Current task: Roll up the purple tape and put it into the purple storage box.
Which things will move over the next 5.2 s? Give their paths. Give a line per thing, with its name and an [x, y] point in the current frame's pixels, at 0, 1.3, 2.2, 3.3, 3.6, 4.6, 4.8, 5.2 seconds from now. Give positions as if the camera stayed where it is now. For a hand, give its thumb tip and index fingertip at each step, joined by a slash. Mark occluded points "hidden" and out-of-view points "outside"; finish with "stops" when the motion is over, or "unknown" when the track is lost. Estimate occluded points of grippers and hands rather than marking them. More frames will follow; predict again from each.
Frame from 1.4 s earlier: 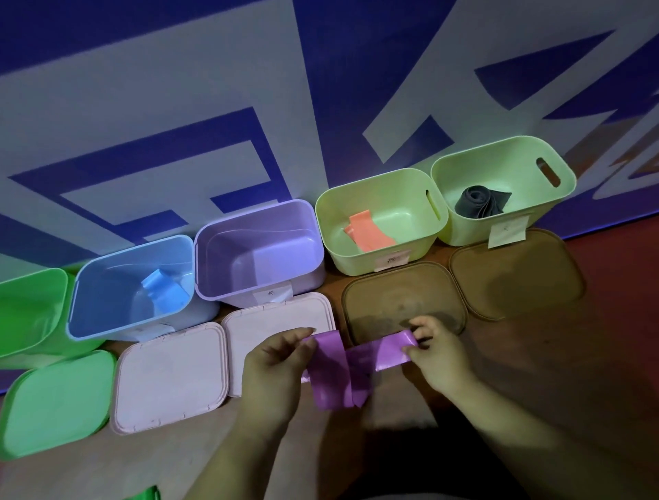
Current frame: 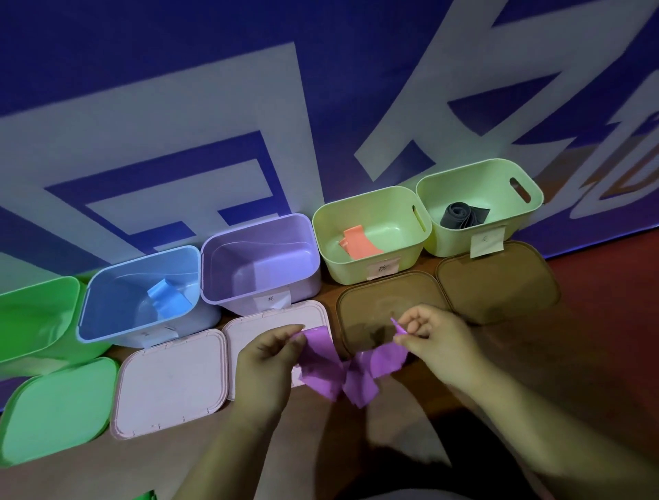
purple tape bundle: [323, 369] [279, 392] [494, 453] [304, 437] [175, 477] [26, 484] [8, 483] outside
purple tape strip: [379, 363] [468, 354] [502, 461] hidden hidden hidden hidden hidden
left hand: [299, 340]/[303, 329] [248, 347]/[248, 334] [424, 342]/[421, 314] [256, 380]/[241, 361] [161, 391]/[134, 373] [30, 442]/[24, 408] [19, 442]/[16, 406] outside/[0, 397]
right hand: [398, 343]/[401, 331] [430, 272]/[445, 256] [465, 345]/[484, 355] [279, 377]/[278, 354] [178, 385]/[182, 358] [44, 447]/[7, 422] [27, 447]/outside [4, 433]/outside

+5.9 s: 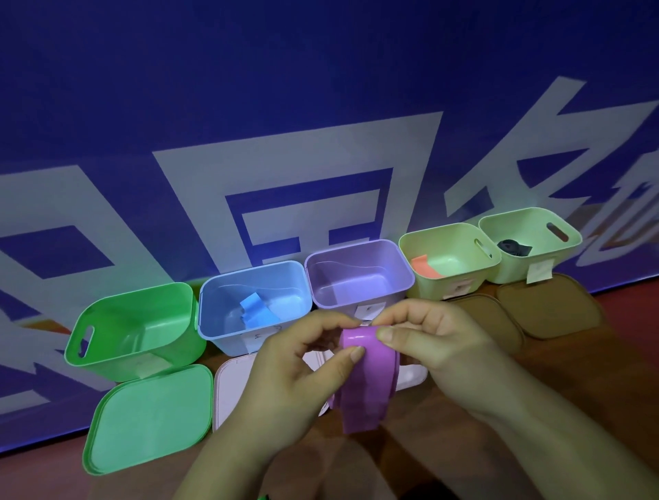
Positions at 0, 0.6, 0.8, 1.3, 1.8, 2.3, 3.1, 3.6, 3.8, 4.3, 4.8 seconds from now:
purple tape bundle: [368, 375] [486, 376] [529, 383] [657, 402] outside [612, 389] [589, 376] [575, 359] [581, 364] [584, 358] [607, 368]
left hand: [359, 350]/[361, 326] [467, 339]/[459, 320] [507, 335]/[490, 311] [644, 369]/[630, 320] [636, 357]/[628, 314] [592, 360]/[584, 322] [571, 354]/[568, 316] [554, 329]/[564, 304] [579, 333]/[552, 301] [580, 345]/[564, 294] [618, 343]/[575, 298]
right hand: [379, 337]/[370, 333] [480, 353]/[477, 319] [517, 353]/[523, 324] [655, 354]/[624, 316] [640, 342]/[643, 317] [599, 342]/[582, 326] [581, 330]/[556, 320] [576, 339]/[554, 297] [574, 333]/[553, 296] [585, 327]/[555, 300] [598, 317]/[566, 316]

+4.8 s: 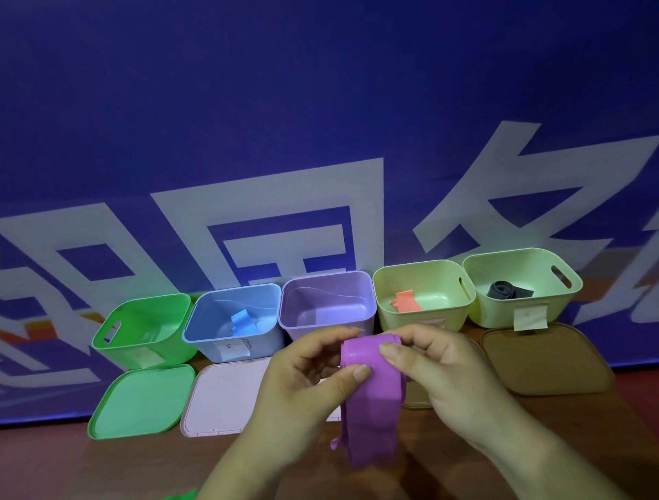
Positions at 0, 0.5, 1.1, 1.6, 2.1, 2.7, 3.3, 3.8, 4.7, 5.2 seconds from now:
purple tape bundle: [372, 394] [370, 394] [374, 391] [383, 393] [380, 396] [383, 406] [327, 417] [264, 406] [272, 381] [276, 371]
left hand: [369, 370]/[360, 328] [358, 363]/[356, 328] [365, 360]/[361, 330] [376, 375]/[367, 329] [379, 381]/[370, 333] [349, 354]/[350, 334] [306, 386]/[301, 347] [259, 414]/[258, 338] [271, 381]/[268, 323] [270, 360]/[276, 310]
right hand: [386, 349]/[370, 345] [379, 374]/[374, 330] [382, 364]/[377, 331] [389, 350]/[376, 334] [393, 356]/[374, 336] [380, 389]/[383, 326] [332, 401]/[332, 327] [267, 372]/[271, 337] [269, 342]/[286, 332] [279, 365]/[288, 313]

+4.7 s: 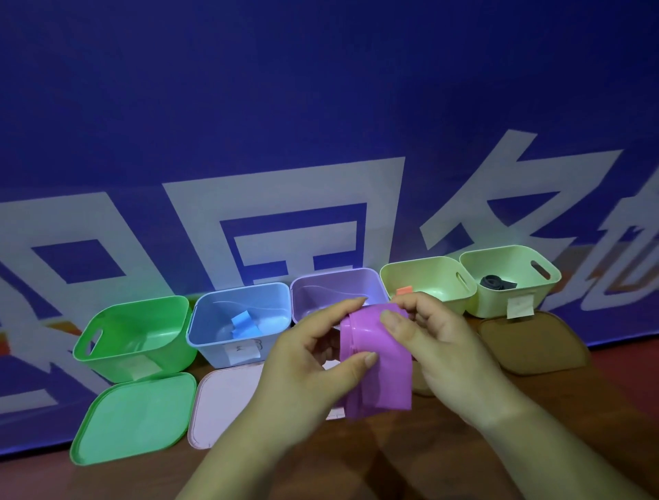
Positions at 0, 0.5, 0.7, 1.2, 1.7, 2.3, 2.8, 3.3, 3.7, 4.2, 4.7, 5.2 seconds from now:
purple tape bundle: [379, 359] [379, 350] [382, 351] [395, 349] [384, 344] [375, 343] [377, 342] [372, 343] [360, 335] [353, 338] [336, 315] [347, 305]
left hand: [372, 361]/[364, 304] [372, 339]/[362, 293] [382, 339]/[368, 291] [394, 356]/[374, 287] [385, 357]/[375, 305] [379, 323]/[365, 294] [366, 332]/[373, 290] [383, 358]/[378, 315] [367, 338]/[364, 306] [363, 340]/[357, 311] [342, 316]/[340, 292] [345, 307]/[351, 302]
right hand: [386, 318]/[378, 313] [389, 342]/[386, 293] [395, 339]/[390, 295] [407, 323]/[395, 303] [398, 316]/[386, 296] [394, 341]/[387, 303] [392, 323]/[379, 311] [393, 308]/[378, 319] [383, 324]/[377, 297] [375, 325]/[368, 310] [355, 306]/[356, 296] [368, 311]/[377, 298]

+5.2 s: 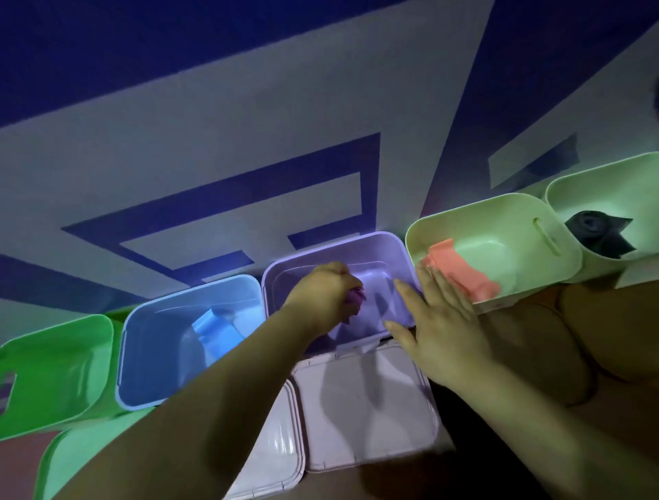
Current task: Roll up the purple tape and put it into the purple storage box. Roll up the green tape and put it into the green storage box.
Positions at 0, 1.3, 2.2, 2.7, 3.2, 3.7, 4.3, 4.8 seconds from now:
left hand: [353, 307]/[361, 295] outside outside outside outside outside outside outside
right hand: [391, 323]/[403, 286] outside outside outside outside outside outside outside

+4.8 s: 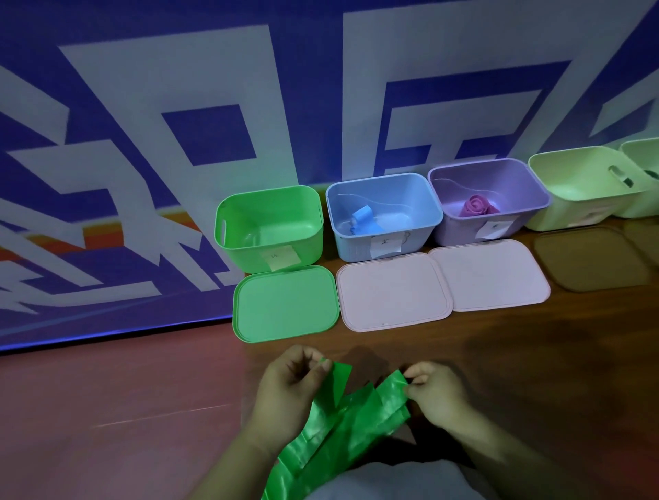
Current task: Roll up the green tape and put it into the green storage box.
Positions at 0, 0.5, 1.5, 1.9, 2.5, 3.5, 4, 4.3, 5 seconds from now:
green tape strip: [322, 407] [313, 389] [384, 468] [368, 454] [320, 406] [234, 350] [233, 319] [244, 310] hidden
green tape strip: [362, 423] [363, 392] [370, 426] [361, 386] [335, 373] [250, 364] [249, 338] [262, 318] [329, 437]
green tape strip: hidden [300, 477] [300, 477] [300, 477] [300, 477] [314, 394] [314, 373] [318, 328] outside
left hand: [326, 364]/[324, 370] [323, 327]/[322, 330] [352, 301]/[358, 296] [351, 304]/[362, 297] [329, 313]/[327, 304] [249, 338]/[249, 335] [244, 305]/[249, 305] [247, 286]/[255, 281] [317, 319]/[312, 290]
right hand: [409, 394]/[404, 381] [400, 342]/[396, 331] [389, 295]/[389, 289] [384, 290]/[391, 282] [352, 305]/[352, 292] [329, 333]/[325, 315] [323, 317]/[318, 313] [314, 312]/[306, 307] [337, 326]/[342, 320]

